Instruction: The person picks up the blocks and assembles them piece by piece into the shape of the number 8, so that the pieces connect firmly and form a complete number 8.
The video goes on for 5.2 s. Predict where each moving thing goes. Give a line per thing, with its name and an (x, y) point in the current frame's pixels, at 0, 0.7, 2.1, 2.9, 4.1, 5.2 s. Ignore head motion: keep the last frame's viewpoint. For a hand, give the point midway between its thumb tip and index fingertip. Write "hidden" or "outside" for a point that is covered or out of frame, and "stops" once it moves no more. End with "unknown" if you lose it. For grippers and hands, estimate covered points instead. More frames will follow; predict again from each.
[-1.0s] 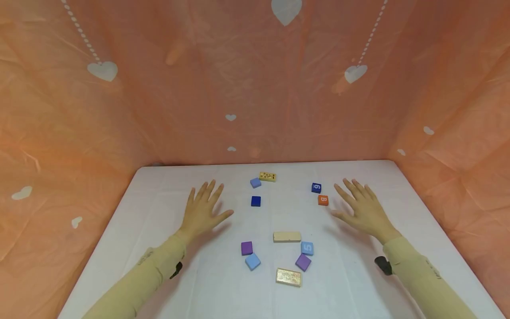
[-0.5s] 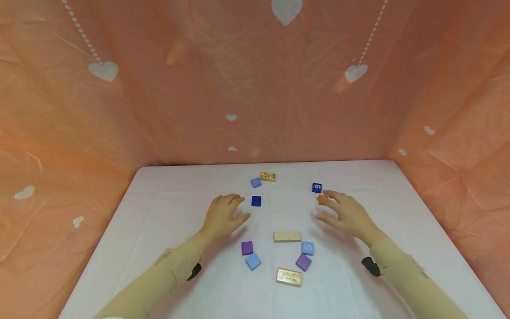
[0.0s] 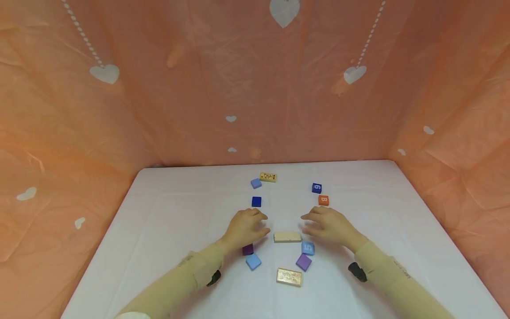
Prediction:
plain long wooden block: (288, 237) (288, 237) (285, 219) (284, 215) stops
orange number 8 tile: (324, 200) (324, 200) (324, 200) (324, 200) (324, 200) (318, 210)
left hand: (264, 226) (273, 238) (270, 221) stops
right hand: (300, 226) (298, 237) (293, 220) (292, 216) (325, 200) (318, 211)

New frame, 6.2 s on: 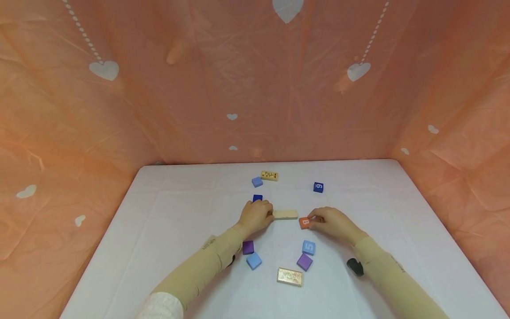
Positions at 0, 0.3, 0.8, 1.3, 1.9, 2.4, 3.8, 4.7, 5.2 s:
dark blue number 6 tile: (318, 187) (318, 187) (318, 187) (318, 187) (318, 187) (318, 187) (311, 193) (298, 205) (298, 205)
right hand: (305, 224) (304, 224) (303, 224) (306, 216) (318, 195) (320, 188) (313, 193) (300, 204) (301, 204)

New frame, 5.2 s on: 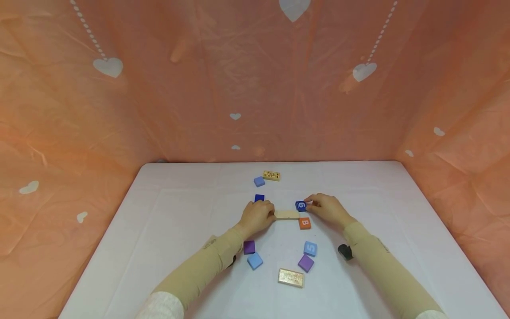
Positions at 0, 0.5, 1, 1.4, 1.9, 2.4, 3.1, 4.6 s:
plain dark blue tile: (260, 198) (260, 198) (260, 198) (260, 198) (259, 199) (259, 199) (259, 200) (269, 205)
left hand: (272, 217) (272, 217) (271, 216) (271, 216) (263, 204) (255, 201) (252, 200) (263, 206)

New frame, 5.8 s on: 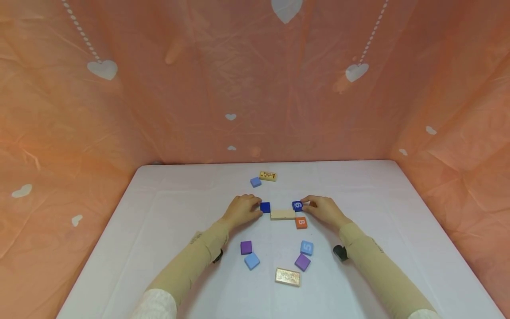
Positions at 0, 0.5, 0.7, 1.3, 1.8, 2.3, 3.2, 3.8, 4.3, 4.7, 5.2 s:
purple square tile: (246, 247) (246, 247) (246, 247) (246, 247) (246, 246) (250, 242) (265, 226) stops
left hand: (259, 208) (256, 211) (255, 217) (246, 242) (240, 249) (243, 246) (259, 229) stops

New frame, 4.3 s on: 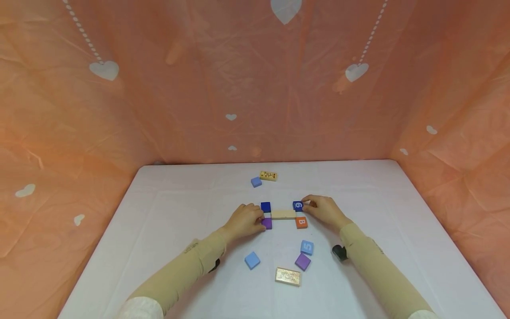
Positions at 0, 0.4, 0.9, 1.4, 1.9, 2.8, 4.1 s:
right hand: (299, 205) (300, 206) (301, 204) (295, 196) (292, 196) (308, 218) (308, 250)

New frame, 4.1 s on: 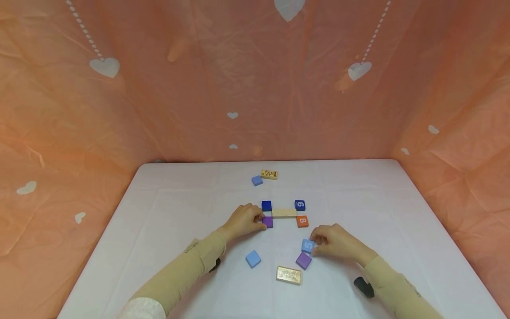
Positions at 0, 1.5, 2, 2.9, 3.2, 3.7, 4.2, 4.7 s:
light blue number 5 tile: (308, 245) (302, 234) stops
left hand: (262, 224) (262, 224) (263, 223) (263, 224) (263, 224) (263, 223) (259, 224) (256, 248)
right hand: (308, 249) (302, 238) stops

